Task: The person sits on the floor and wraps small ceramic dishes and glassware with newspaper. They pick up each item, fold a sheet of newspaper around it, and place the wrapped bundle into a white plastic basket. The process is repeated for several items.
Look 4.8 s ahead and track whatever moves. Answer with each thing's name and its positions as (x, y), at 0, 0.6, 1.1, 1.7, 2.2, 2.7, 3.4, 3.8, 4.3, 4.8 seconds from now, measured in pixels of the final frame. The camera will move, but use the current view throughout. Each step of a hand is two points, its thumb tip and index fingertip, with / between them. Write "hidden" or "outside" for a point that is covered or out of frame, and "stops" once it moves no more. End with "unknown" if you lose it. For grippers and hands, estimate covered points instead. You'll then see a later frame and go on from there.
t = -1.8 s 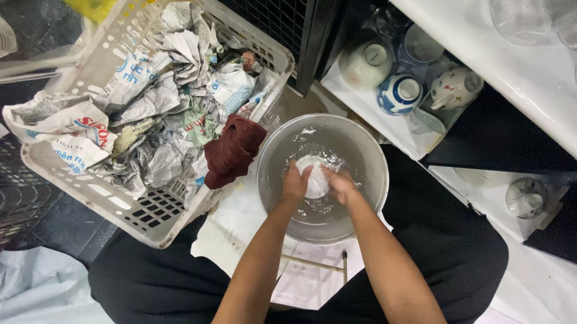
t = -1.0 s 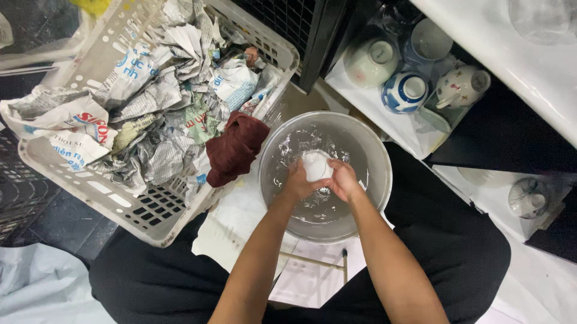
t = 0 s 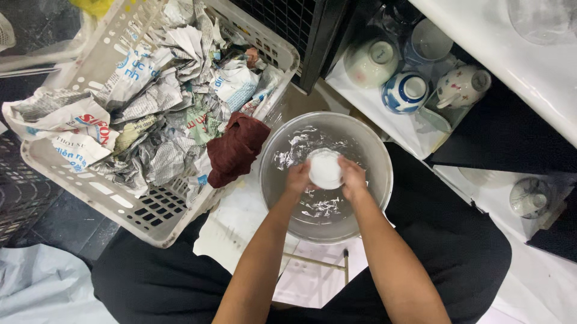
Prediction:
small white plate with blue floral pattern: (325, 169) (310, 171) (314, 179) (319, 183) (329, 173) (329, 172) (330, 171) (304, 192) (309, 188) (300, 202)
left hand: (309, 160)/(315, 166) (300, 149)/(305, 157) (318, 161)/(303, 148) (323, 165)/(301, 162) (304, 177)/(295, 160) (287, 198)/(291, 194) (306, 177)/(311, 184) (304, 178)/(316, 178) (290, 207)/(298, 183) (298, 200)/(298, 191)
right hand: (339, 158)/(337, 156) (308, 177)/(312, 168) (311, 202)/(322, 181) (320, 202)/(324, 191) (334, 172)/(343, 170) (334, 179)/(343, 169) (334, 177)/(343, 173) (310, 214)/(309, 202) (344, 206)/(331, 165) (250, 158)/(266, 127)

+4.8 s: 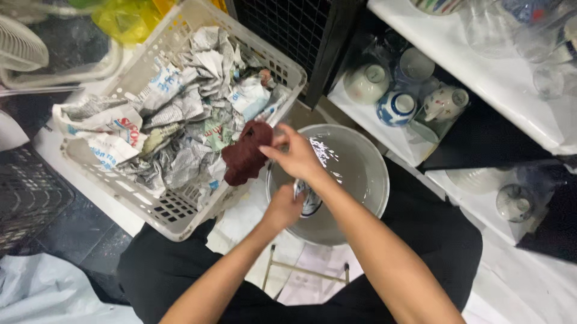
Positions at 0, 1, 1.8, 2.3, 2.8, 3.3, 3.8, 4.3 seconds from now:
small white plate with blue floral pattern: (304, 195) (312, 189) (304, 178) (308, 182) (287, 167) (291, 162) (288, 164) (297, 164)
maroon cloth: (247, 153) (253, 124) (304, 169) (332, 151) (309, 161) (297, 168) (295, 159) (319, 146)
left hand: (303, 193)/(302, 186) (302, 183)/(312, 182) (303, 203)/(304, 165) (291, 188)/(300, 169) (247, 148)/(301, 141) (259, 147)/(304, 145) (248, 139)/(295, 133) (276, 142)/(310, 134)
right hand: (263, 150)/(277, 126) (282, 105)/(259, 101) (314, 177)/(324, 136) (396, 139)/(386, 127) (309, 188)/(320, 154) (278, 218)/(265, 186) (278, 201)/(267, 175) (312, 156)/(317, 141)

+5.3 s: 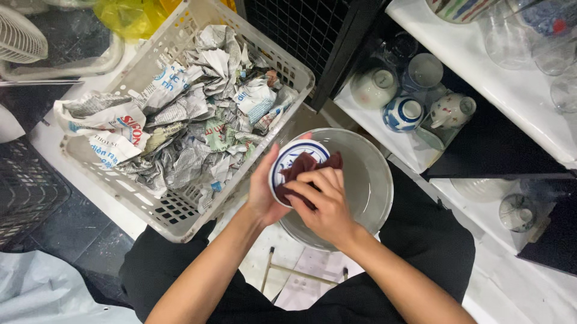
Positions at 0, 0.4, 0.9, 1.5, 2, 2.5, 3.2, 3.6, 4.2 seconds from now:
small white plate with blue floral pattern: (300, 172) (298, 178) (306, 181) (307, 185) (294, 171) (303, 169) (299, 172) (304, 175) (334, 149)
maroon cloth: (308, 175) (328, 171) (310, 176) (324, 170) (308, 177) (307, 172) (330, 176) (336, 183) (344, 184)
left hand: (275, 144)/(311, 137) (274, 152)/(309, 145) (279, 151)/(319, 149) (288, 151)/(326, 155) (273, 146)/(309, 137) (277, 147)/(313, 141) (269, 149)/(307, 135) (277, 146)/(311, 138) (325, 199)/(331, 185)
right hand: (290, 197)/(290, 186) (318, 166)/(322, 157) (290, 196)/(289, 185) (312, 164)/(323, 160) (294, 206)/(289, 194) (284, 191)/(281, 178) (341, 157)/(342, 142) (320, 172)/(324, 148) (359, 145)/(357, 138)

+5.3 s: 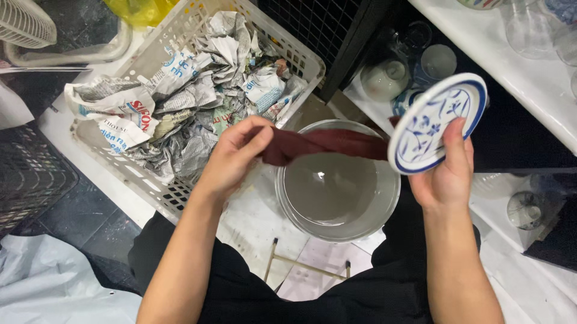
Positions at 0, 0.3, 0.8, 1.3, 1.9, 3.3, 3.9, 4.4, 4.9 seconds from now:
small white plate with blue floral pattern: (437, 124) (422, 113) (380, 128) (357, 152) (343, 165) (329, 165) (332, 162) (338, 183) (321, 151)
maroon cloth: (323, 145) (319, 155) (284, 153) (274, 151) (286, 164) (302, 173) (311, 175) (314, 183) (301, 160)
left hand: (269, 130)/(279, 131) (276, 164)/(276, 108) (263, 131)/(267, 115) (255, 123)/(279, 123) (277, 161)/(284, 157) (299, 158)/(305, 163) (306, 170)/(309, 146) (310, 173)/(320, 151) (296, 155)/(298, 130)
right hand: (461, 125)/(439, 106) (446, 113)/(433, 99) (399, 122)/(387, 117) (377, 136)/(367, 134) (358, 150)/(347, 146) (352, 139)/(340, 135) (355, 137)/(357, 129) (339, 152)/(341, 152) (344, 152)/(343, 138)

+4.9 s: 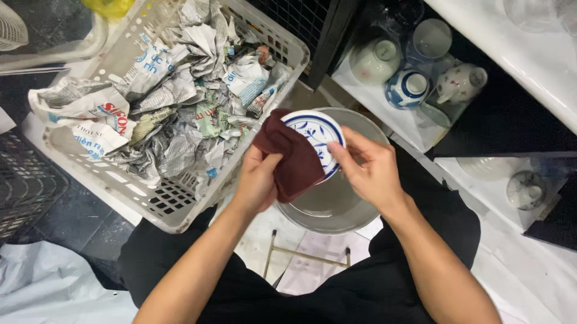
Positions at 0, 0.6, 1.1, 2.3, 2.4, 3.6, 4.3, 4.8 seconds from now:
small white plate with blue floral pattern: (308, 147) (299, 148) (314, 173) (314, 179) (311, 180) (297, 154) (316, 161) (323, 153)
maroon cloth: (288, 157) (283, 154) (297, 172) (271, 164) (288, 170) (274, 156) (287, 157) (296, 152)
left hand: (283, 152)/(284, 126) (273, 148)/(273, 121) (292, 164)/(302, 147) (295, 169)/(309, 140) (298, 179)/(313, 147) (271, 134)/(279, 135) (293, 160)/(299, 151) (303, 157)/(304, 141)
right hand: (332, 148)/(330, 133) (320, 159)/(331, 124) (332, 160)/(326, 130) (328, 156)/(323, 137) (323, 156)/(318, 139) (310, 165)/(326, 149) (347, 171)/(351, 173) (363, 164)/(357, 155)

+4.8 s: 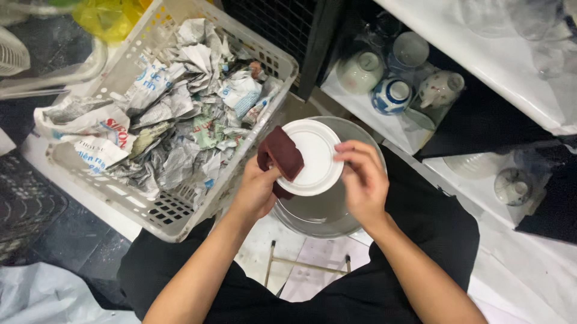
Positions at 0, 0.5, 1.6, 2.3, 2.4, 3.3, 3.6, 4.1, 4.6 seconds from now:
small white plate with blue floral pattern: (307, 157) (299, 149) (478, 190) outside outside outside outside outside outside
maroon cloth: (280, 157) (233, 153) (454, 132) stops
left hand: (289, 162)/(290, 147) (224, 131)/(239, 139) (490, 187)/(501, 176) outside outside outside outside outside (491, 236)/(498, 231)
right hand: (344, 165)/(338, 157) (334, 154)/(322, 156) (552, 246)/(540, 216) outside outside outside outside outside (502, 233)/(498, 233)

